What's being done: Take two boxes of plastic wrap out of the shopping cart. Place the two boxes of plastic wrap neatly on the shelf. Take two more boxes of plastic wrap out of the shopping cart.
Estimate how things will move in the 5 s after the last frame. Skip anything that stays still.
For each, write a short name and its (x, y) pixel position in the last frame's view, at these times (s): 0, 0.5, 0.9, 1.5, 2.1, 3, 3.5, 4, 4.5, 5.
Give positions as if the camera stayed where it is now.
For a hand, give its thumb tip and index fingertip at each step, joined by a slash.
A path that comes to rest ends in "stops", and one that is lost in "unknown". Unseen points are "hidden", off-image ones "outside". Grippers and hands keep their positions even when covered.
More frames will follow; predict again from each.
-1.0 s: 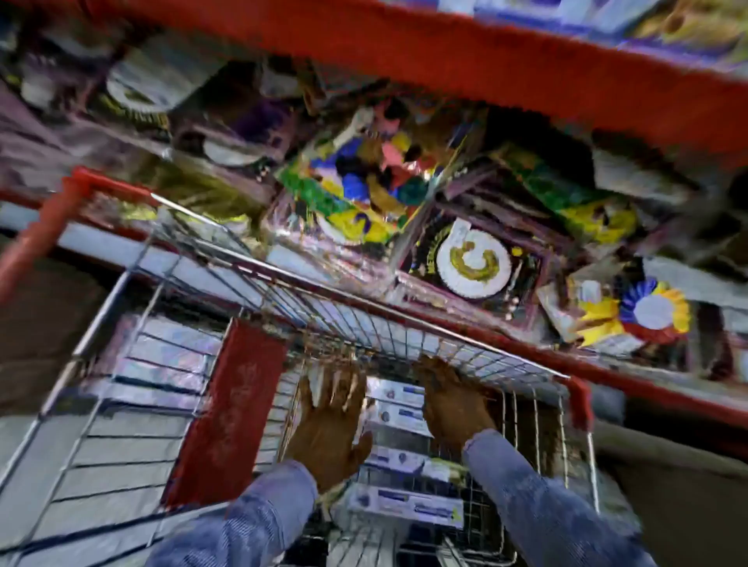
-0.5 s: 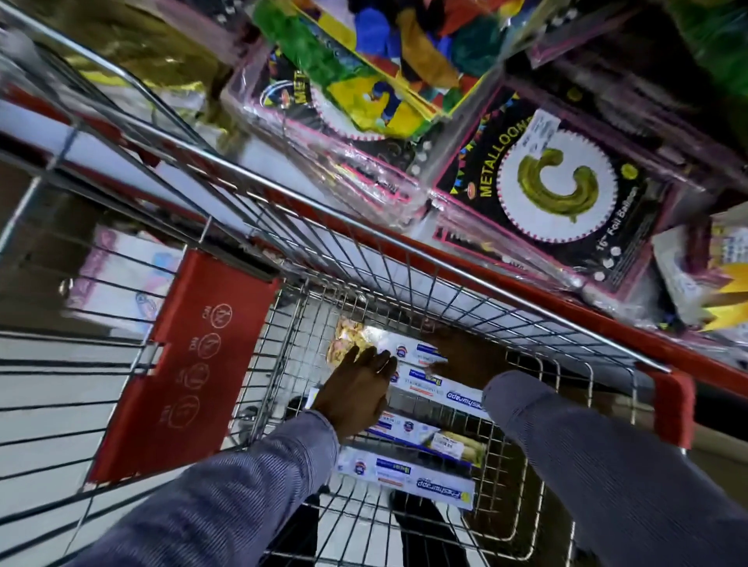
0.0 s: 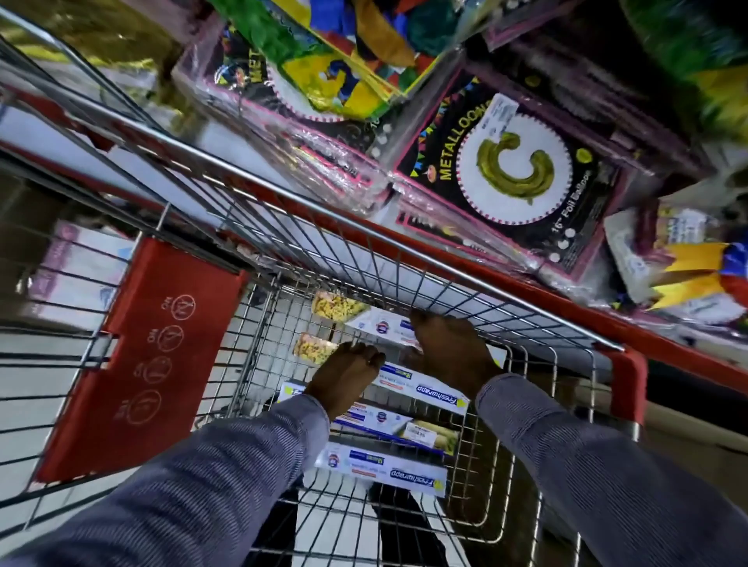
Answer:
white and blue Freshwrapp box: (383, 374) (339, 366) hidden hidden hidden hidden hidden hidden hidden hidden
white and blue Freshwrapp box: (372, 419) (372, 419) (372, 419) (372, 419) (372, 419) (372, 419) (372, 419) (372, 419) (379, 387) (408, 234)
white and blue Freshwrapp box: (362, 464) (362, 464) (362, 464) (362, 464) (362, 464) (362, 464) (362, 464) (362, 464) (356, 464) (351, 407)
left hand: (355, 367)/(377, 346) (293, 449)/(381, 267) unknown

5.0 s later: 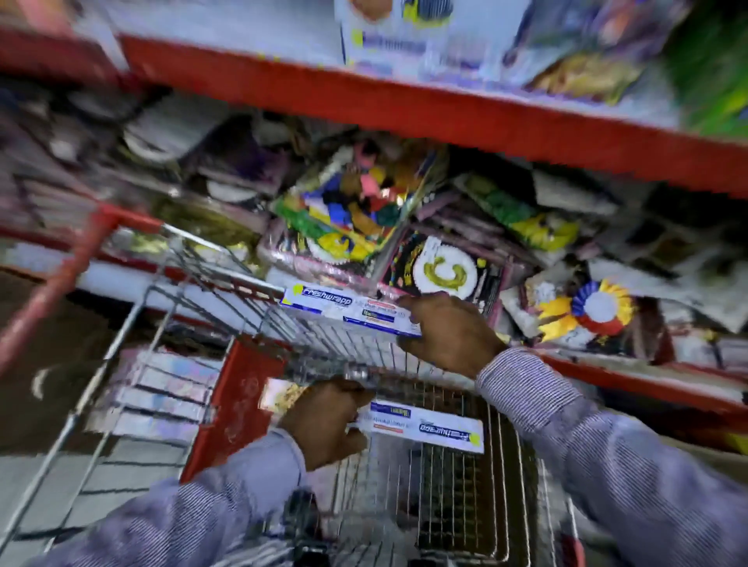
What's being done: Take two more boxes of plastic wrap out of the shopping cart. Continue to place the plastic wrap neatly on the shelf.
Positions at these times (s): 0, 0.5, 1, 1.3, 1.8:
white and blue Freshwrapp box: (389, 318) outside outside outside outside
white and blue Freshwrapp box: (374, 417) (444, 128) outside outside outside
left hand: (362, 434)/(365, 397) (430, 158)/(448, 101) outside outside outside
right hand: (396, 341)/(391, 308) outside outside outside outside

